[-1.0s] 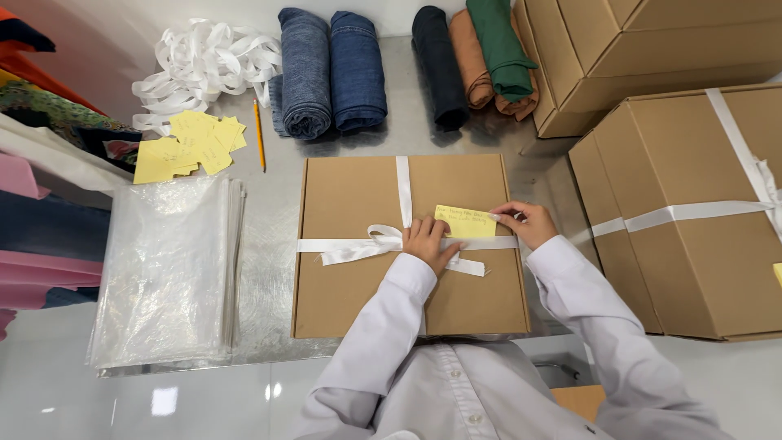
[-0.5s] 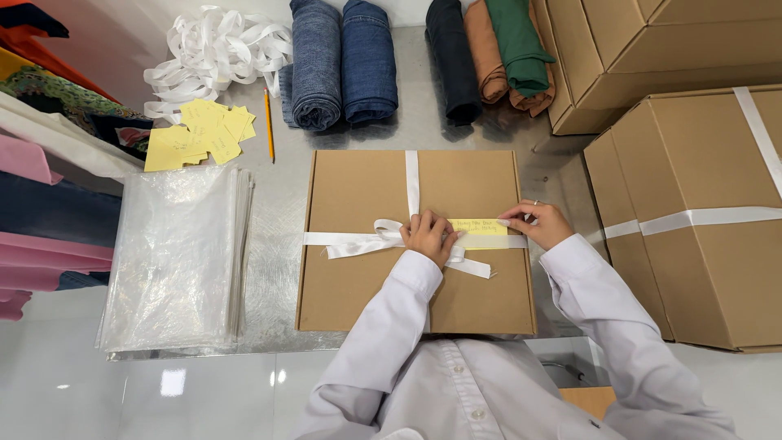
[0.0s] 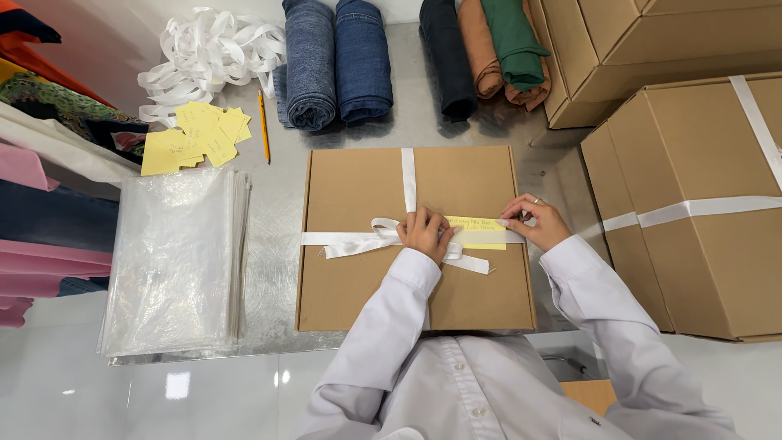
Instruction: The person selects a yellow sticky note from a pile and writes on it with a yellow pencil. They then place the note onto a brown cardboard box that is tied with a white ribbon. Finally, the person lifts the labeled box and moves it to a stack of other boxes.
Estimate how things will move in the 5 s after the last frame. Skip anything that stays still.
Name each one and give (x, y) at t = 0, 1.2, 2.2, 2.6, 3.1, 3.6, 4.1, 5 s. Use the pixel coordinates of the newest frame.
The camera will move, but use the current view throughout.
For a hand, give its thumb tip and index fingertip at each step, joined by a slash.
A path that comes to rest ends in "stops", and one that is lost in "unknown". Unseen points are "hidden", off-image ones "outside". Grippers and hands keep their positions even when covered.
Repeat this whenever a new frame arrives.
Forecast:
yellow sticky note with handwriting: (477, 232) (477, 232) (473, 230) (473, 235) (473, 256) (681, 297) outside outside
brown cardboard box tied with white ribbon: (413, 237) (413, 237) (413, 237) (413, 246) (406, 256) (580, 243) outside outside
left hand: (456, 230)/(443, 230) (457, 232)/(444, 228) (318, 232)/(299, 232) (324, 209)/(320, 232) (304, 213)/(316, 210) (391, 150)/(426, 175) (636, 129)/(609, 137) (669, 133)/(622, 125)
right hand: (501, 223)/(503, 218) (498, 222)/(501, 214) (533, 215)/(538, 218) (514, 231)/(520, 236) (511, 275)/(504, 273) (722, 371)/(704, 351) outside outside

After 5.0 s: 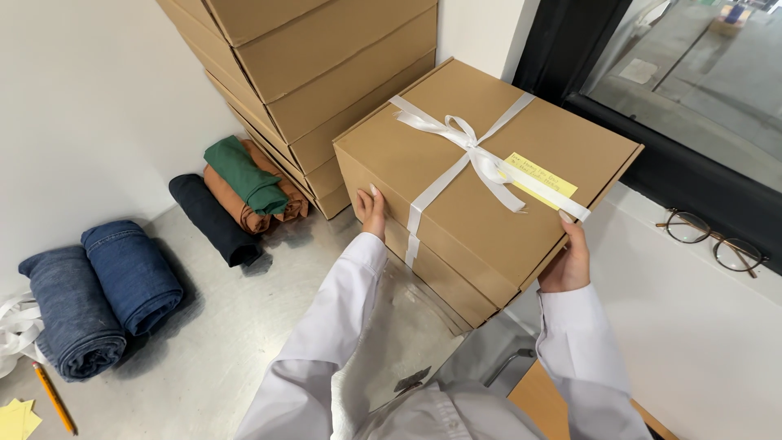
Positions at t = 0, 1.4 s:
yellow sticky note with handwriting: (538, 181) (510, 191)
brown cardboard box tied with white ribbon: (477, 165) (448, 172)
left hand: (375, 186)/(358, 190) (321, 219)/(321, 201)
right hand: (565, 202)/(549, 206) (492, 254)/(565, 226)

